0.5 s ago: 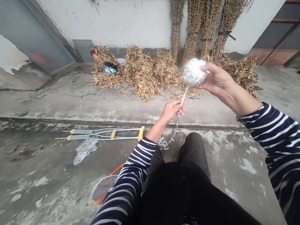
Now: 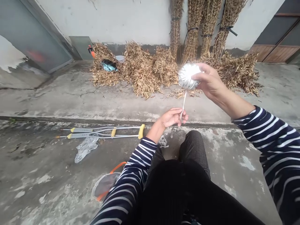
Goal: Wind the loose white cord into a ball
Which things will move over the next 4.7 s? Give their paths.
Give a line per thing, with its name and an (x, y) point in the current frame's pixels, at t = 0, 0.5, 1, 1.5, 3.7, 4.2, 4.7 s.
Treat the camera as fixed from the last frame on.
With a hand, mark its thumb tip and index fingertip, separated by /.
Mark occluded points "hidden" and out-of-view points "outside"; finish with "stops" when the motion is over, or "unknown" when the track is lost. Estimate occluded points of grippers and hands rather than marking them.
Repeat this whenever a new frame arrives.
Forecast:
ball of white cord: (189, 77) (185, 82) (189, 80) (186, 91) hidden hidden hidden
loose white cord: (181, 119) (177, 117) (177, 120) (173, 125) (158, 92) (166, 82) (169, 119)
left hand: (185, 110)/(184, 115) (174, 96)/(173, 90) (183, 103)/(182, 107) (177, 115)/(175, 120) (160, 80)/(162, 83) (163, 83)/(165, 87) (161, 112)/(163, 107)
right hand: (190, 78)/(190, 68) (186, 81)/(184, 75) (186, 84)/(192, 72) (183, 99)/(182, 87) unknown

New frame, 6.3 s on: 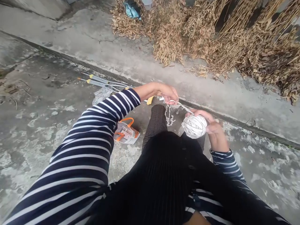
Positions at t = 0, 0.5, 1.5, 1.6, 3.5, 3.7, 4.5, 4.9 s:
ball of white cord: (195, 126) (204, 113) (208, 107) (210, 106) hidden hidden hidden (251, 69)
loose white cord: (169, 109) (172, 98) (185, 117) (180, 116) (175, 90) (177, 87) (182, 77) (195, 114)
left hand: (177, 103)/(177, 100) (193, 107)/(193, 106) (192, 114)/(186, 118) (195, 114)/(192, 118) (181, 80)/(179, 82) unknown
right hand: (206, 131)/(196, 116) (210, 113)/(203, 101) (211, 115)/(213, 100) (213, 113)/(217, 99) unknown

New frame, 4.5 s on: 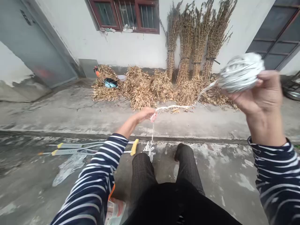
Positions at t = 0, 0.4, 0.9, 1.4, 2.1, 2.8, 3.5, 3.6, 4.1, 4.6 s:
ball of white cord: (240, 72) (191, 110) (187, 122) (188, 124) (182, 122) (172, 147) (177, 157) (178, 158) (183, 150) (190, 150)
loose white cord: (153, 124) (174, 151) (164, 146) (165, 147) (166, 153) (159, 161) (154, 158) (155, 157) (149, 151) (159, 153)
left hand: (158, 114)/(156, 117) (177, 118)/(178, 115) (175, 128)/(177, 129) (170, 132)/(171, 132) (170, 147)/(173, 148) (167, 141)/(168, 143) (168, 156)/(166, 153) (169, 148)/(168, 145) (174, 149)/(176, 143) (167, 135)/(166, 141)
right hand: (251, 76)/(250, 63) (195, 109)/(191, 102) (191, 121)/(187, 114) (191, 126)/(188, 114) (178, 127)/(181, 119) (169, 154)/(171, 142) (180, 165)/(168, 157) (181, 164)/(171, 156) (188, 149)/(179, 141) (195, 147)/(184, 139)

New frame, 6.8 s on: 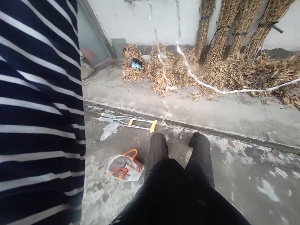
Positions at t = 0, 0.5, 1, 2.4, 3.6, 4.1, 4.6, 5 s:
loose white cord: hidden hidden (168, 116) (165, 131) (167, 141) (166, 147) (164, 141) (163, 141)

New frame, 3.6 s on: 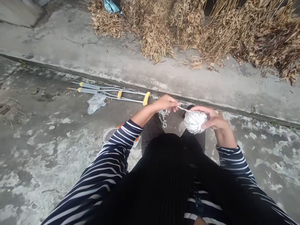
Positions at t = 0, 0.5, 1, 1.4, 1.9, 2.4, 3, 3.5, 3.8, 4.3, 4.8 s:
ball of white cord: (195, 121) (196, 121) (194, 123) (200, 117) (200, 116) (198, 117) (198, 119) (196, 118) (193, 122) (187, 124) (193, 120)
loose white cord: (164, 114) (163, 121) (161, 115) (160, 116) (162, 118) (162, 105) (161, 106) (164, 114) (163, 113) (160, 115) (160, 114)
left hand: (183, 105)/(178, 108) (183, 111)/(181, 113) (179, 111)/(174, 114) (174, 112)/(169, 114) (178, 91)/(173, 102) (187, 110)/(190, 102) (183, 110)/(186, 111) (176, 106)/(179, 109) (176, 105)/(175, 106) (167, 107)/(164, 107) (178, 105)/(173, 109)
right hand: (200, 128)/(190, 111) (201, 124)/(191, 110) (203, 129)/(190, 112) (212, 116)/(197, 102) (212, 119)/(201, 106) (207, 120)/(199, 107) (207, 121)/(198, 109) (206, 122)/(196, 105) (203, 131)/(189, 109) (193, 136)/(186, 114) (193, 132)/(193, 110)

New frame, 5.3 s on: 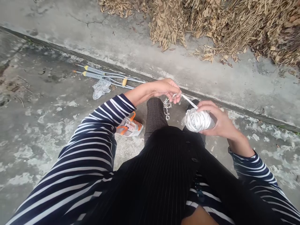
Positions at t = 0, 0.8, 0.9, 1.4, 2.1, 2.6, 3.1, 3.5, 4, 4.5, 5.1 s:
ball of white cord: (197, 120) (215, 109) (216, 108) (222, 103) (218, 90) (211, 86) (211, 90) (211, 95) (217, 94) (247, 60) (209, 81)
loose white cord: (168, 105) (183, 113) (182, 112) (170, 113) (171, 114) (172, 112) (172, 112) (171, 115) stops
left hand: (182, 96)/(178, 100) (195, 108)/(193, 113) (191, 106)/(189, 112) (192, 102)/(187, 106) (202, 91)/(204, 91) (199, 85)/(197, 86) (206, 65)/(209, 67) (204, 65)/(207, 67) (199, 72)/(199, 75) (203, 86)/(204, 90) (197, 94)/(194, 99)
right hand: (197, 131)/(195, 113) (220, 114)/(217, 99) (222, 112)/(217, 97) (229, 109)/(222, 92) (221, 94)/(218, 82) (212, 93)/(217, 76) (207, 103)/(217, 79) (212, 106)/(218, 83) (220, 102)/(222, 82) (238, 68)/(259, 49) (197, 88)/(216, 72)

